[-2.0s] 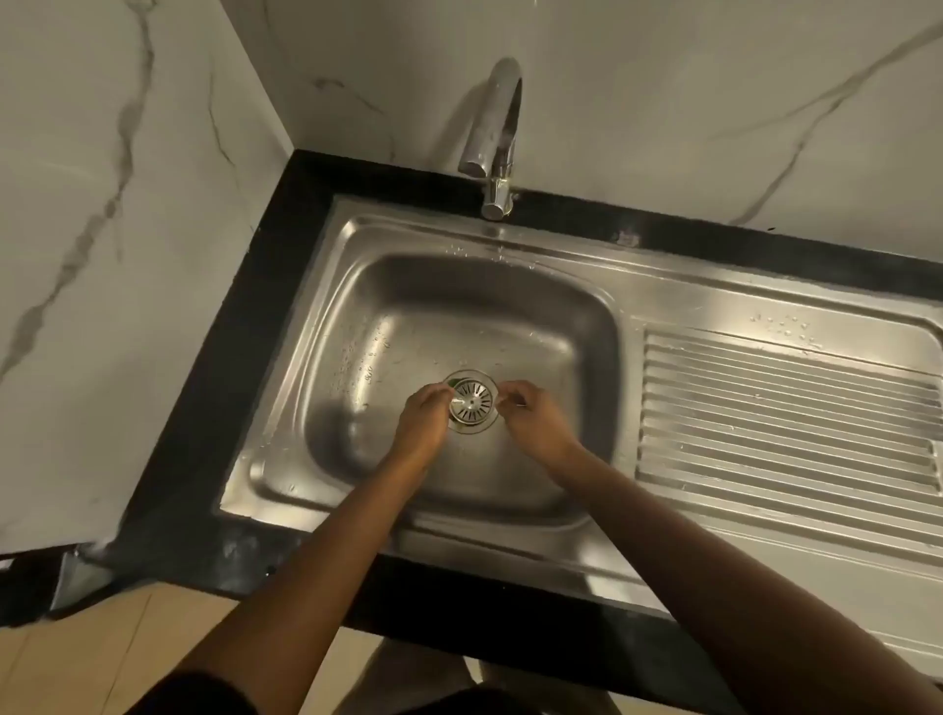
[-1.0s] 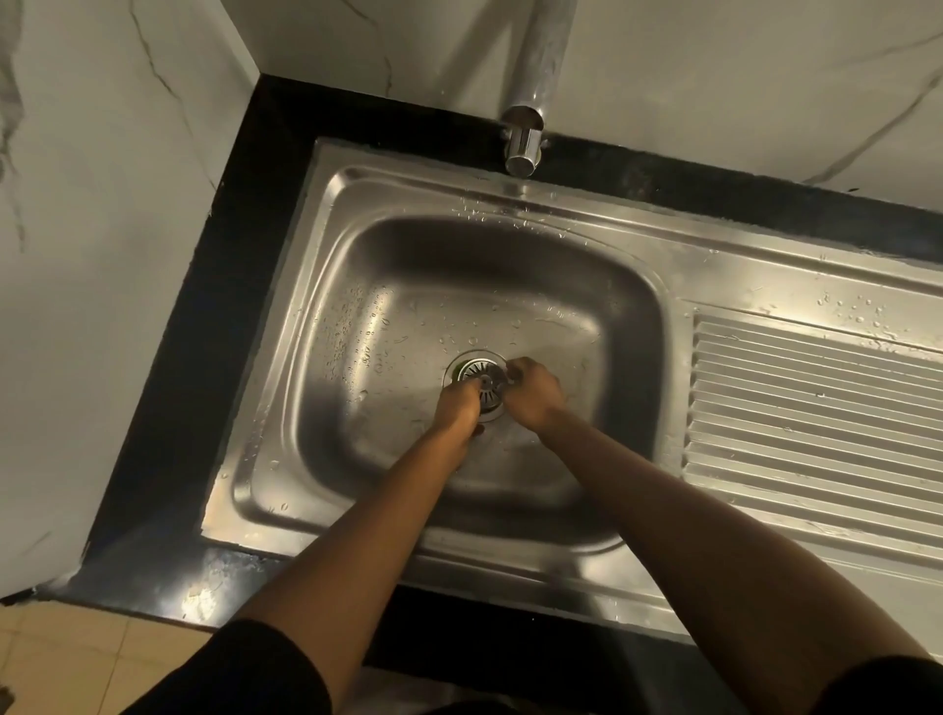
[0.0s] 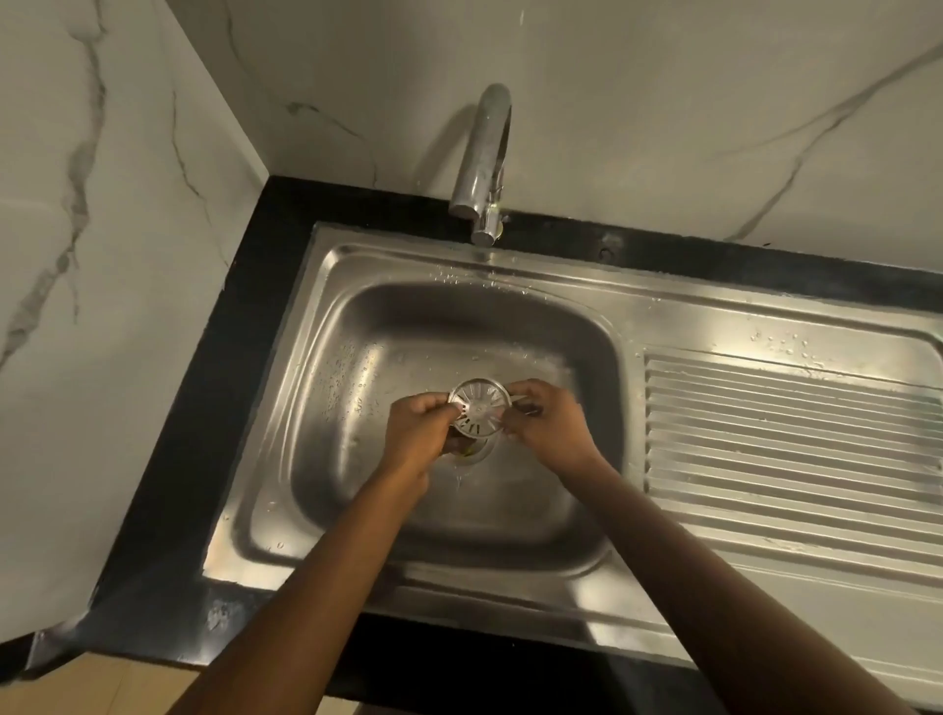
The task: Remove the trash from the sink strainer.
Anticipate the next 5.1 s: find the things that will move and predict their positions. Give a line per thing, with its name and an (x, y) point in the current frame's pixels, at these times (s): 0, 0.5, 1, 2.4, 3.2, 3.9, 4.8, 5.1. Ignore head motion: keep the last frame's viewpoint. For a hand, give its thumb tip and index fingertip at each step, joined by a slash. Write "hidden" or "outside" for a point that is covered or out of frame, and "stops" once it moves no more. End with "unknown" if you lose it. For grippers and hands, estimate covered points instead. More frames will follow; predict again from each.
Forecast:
round metal sink strainer: (479, 407) (582, 294) (616, 251) stops
green and yellow food scraps: (467, 450) (467, 450) (467, 450) (467, 450) (456, 447) (452, 430) (464, 438) (470, 439)
left hand: (458, 411)/(464, 407) (548, 300)/(555, 291) (585, 258)/(594, 255) (424, 432)/(423, 415) (426, 430)/(428, 416) (418, 438)/(419, 422) (408, 441)/(410, 425) (406, 456)/(408, 437)
right hand: (499, 413)/(500, 401) (613, 299)/(614, 295) (647, 265)/(639, 254) (457, 455)/(453, 424) (455, 462)/(453, 448) (463, 431)/(457, 415) (462, 446)/(456, 435) (458, 441)/(460, 429)

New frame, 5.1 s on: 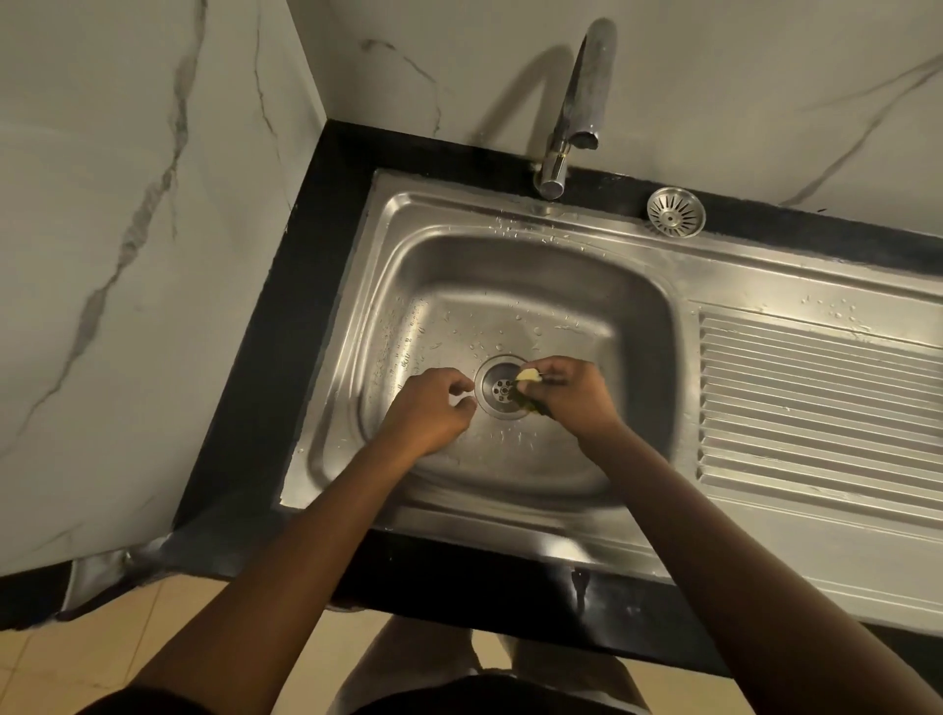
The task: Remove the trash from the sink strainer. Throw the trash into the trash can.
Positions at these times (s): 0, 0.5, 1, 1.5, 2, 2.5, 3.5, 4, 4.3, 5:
green and yellow food scraps: (529, 388) (523, 475) (381, 655) outside (308, 621) (308, 607) hidden hidden hidden hidden
left hand: (473, 398)/(471, 382) (459, 476)/(458, 456) (305, 681)/(308, 652) outside outside/(262, 701) (251, 713)/(262, 695) outside/(243, 705) (385, 594)/(389, 576) (474, 513)/(483, 497) (530, 312)/(543, 306)
right hand: (519, 388)/(522, 377) (510, 466)/(508, 450) (362, 657)/(350, 632) outside/(260, 694) (302, 622)/(307, 611) (318, 604)/(311, 592) (291, 682)/(280, 653) (467, 558)/(458, 537) (547, 490)/(543, 469) (585, 364)/(583, 347)

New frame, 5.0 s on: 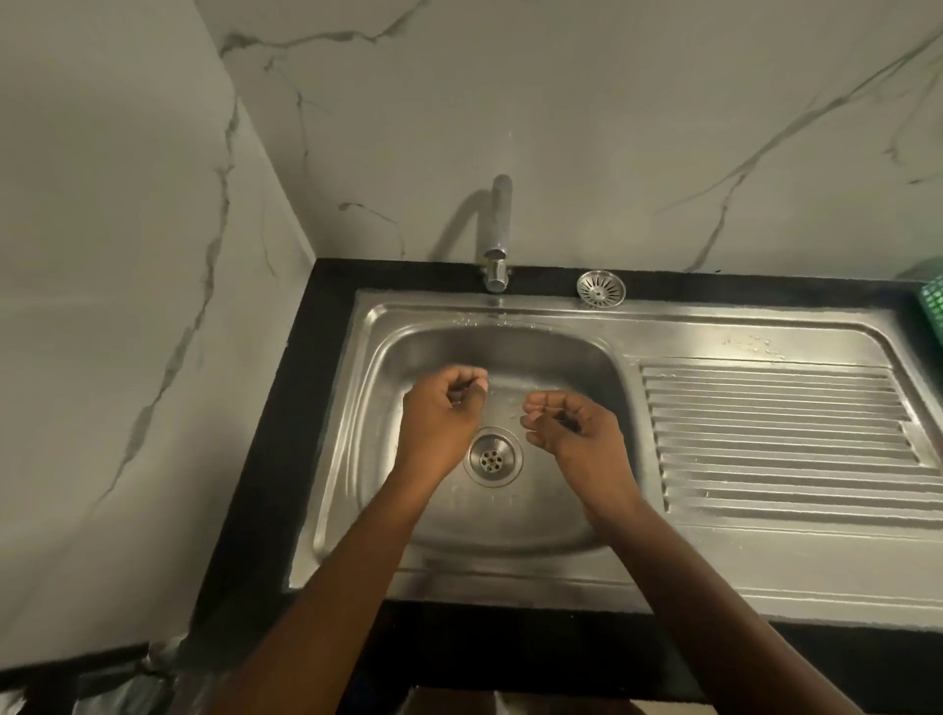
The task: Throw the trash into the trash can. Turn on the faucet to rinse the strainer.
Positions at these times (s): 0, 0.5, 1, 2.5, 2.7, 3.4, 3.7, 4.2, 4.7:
round metal sink strainer: (600, 289) (600, 289) (600, 289) (559, 303) (508, 344) (478, 355) (473, 356) (465, 330) (500, 328)
left hand: (482, 381)/(491, 375) (507, 278)/(498, 271) (492, 265)/(488, 277) (460, 332)/(463, 327) (476, 327)/(470, 319) (461, 366)/(467, 366) (463, 370)/(473, 372) (462, 352)/(475, 351) (480, 331)/(485, 322)
right hand: (534, 417)/(530, 402) (537, 387)/(533, 379) (541, 368)/(536, 364) (571, 317)/(571, 324) (526, 339)/(531, 351) (501, 335)/(502, 344) (480, 334)/(475, 324) (482, 320)/(477, 313) (516, 328)/(516, 318)

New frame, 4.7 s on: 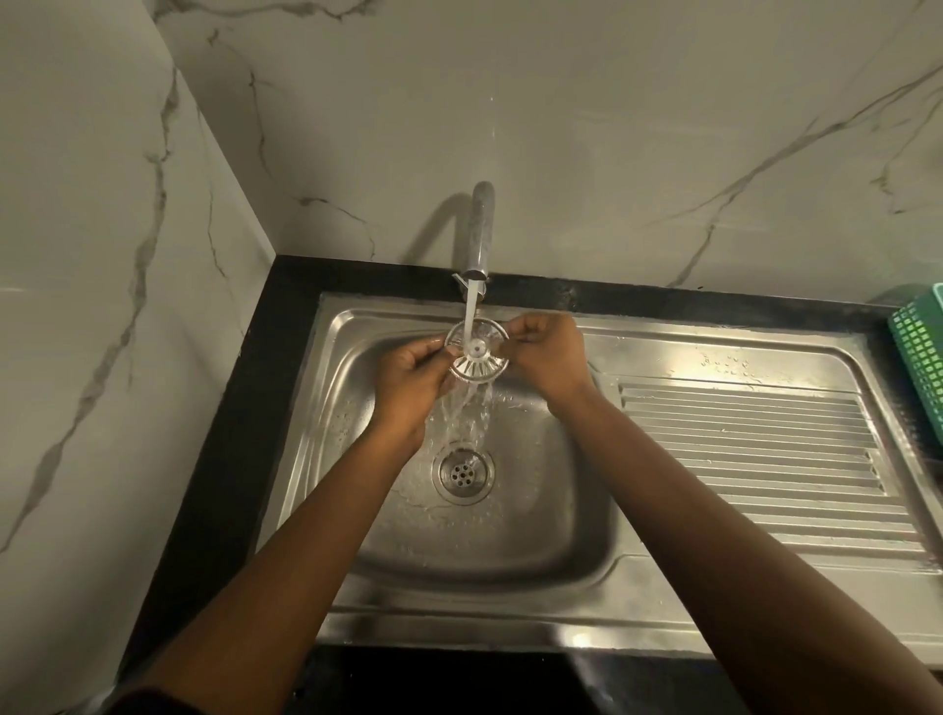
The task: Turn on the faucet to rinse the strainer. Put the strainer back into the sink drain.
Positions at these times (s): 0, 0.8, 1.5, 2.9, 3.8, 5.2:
round metal sink strainer: (477, 349) (439, 342) (493, 359) (505, 384) (506, 389) (461, 463)
left hand: (456, 351)/(461, 342) (420, 355)/(418, 342) (475, 335)/(486, 338) (434, 334)/(442, 328) (459, 301)/(465, 288) (439, 459)/(439, 456)
right hand: (494, 349)/(496, 340) (466, 327)/(459, 316) (512, 378)/(513, 367) (532, 390)/(530, 380) (532, 391)/(531, 381) (484, 462)/(483, 455)

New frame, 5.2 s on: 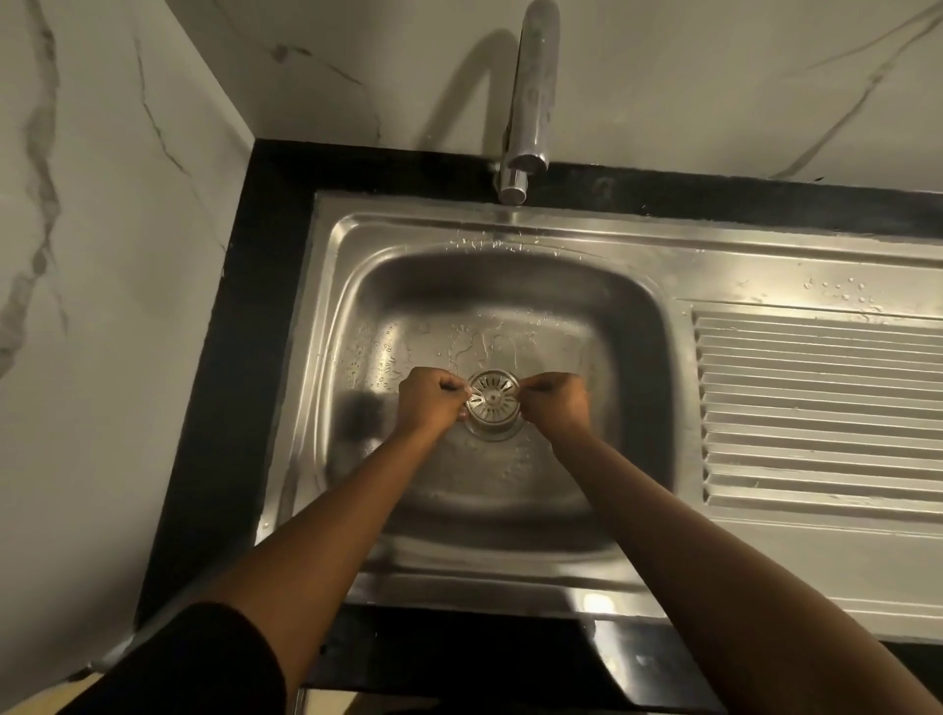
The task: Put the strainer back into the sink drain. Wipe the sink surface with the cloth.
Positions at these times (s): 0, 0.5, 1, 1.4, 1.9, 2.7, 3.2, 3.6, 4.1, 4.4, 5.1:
left hand: (467, 394)/(467, 391) (466, 402)/(473, 401) (464, 394)/(475, 396) (464, 405)/(471, 395) (479, 383)/(483, 378) (616, 433)/(627, 424) outside outside outside outside outside
right hand: (519, 398)/(517, 390) (523, 409)/(518, 396) (533, 398)/(521, 388) (525, 401)/(516, 390) (540, 396)/(524, 385) (657, 459)/(651, 439) outside outside outside outside outside

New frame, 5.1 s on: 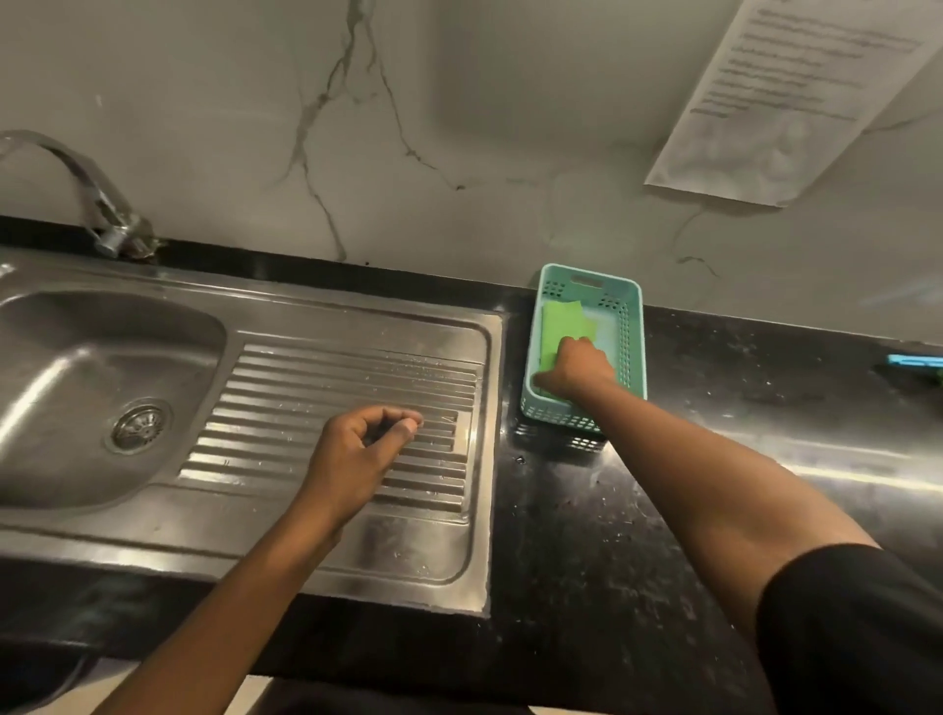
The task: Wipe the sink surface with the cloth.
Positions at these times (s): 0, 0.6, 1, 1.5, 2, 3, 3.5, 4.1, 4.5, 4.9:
green cloth: (564, 332) (582, 329) (439, 306) (442, 380) (293, 371) (328, 398) (266, 395) (393, 413) (242, 398) (314, 413)
left hand: (406, 423)/(419, 416) (401, 410)/(412, 404) (348, 401)/(360, 395) (262, 407)/(274, 399) (206, 410)/(216, 405) (174, 421)/(184, 412) (136, 417)/(142, 414) (153, 396)/(162, 391) (147, 390)/(159, 385) (176, 383)/(185, 378)
right hand: (537, 378)/(564, 361) (611, 304)/(603, 324) (467, 322)/(475, 310) (419, 415)/(435, 379) (280, 410)/(283, 367) (333, 441)/(329, 404) (230, 434)/(264, 391) (386, 449)/(398, 427) (198, 434)/(241, 397) (313, 465)/(320, 424)

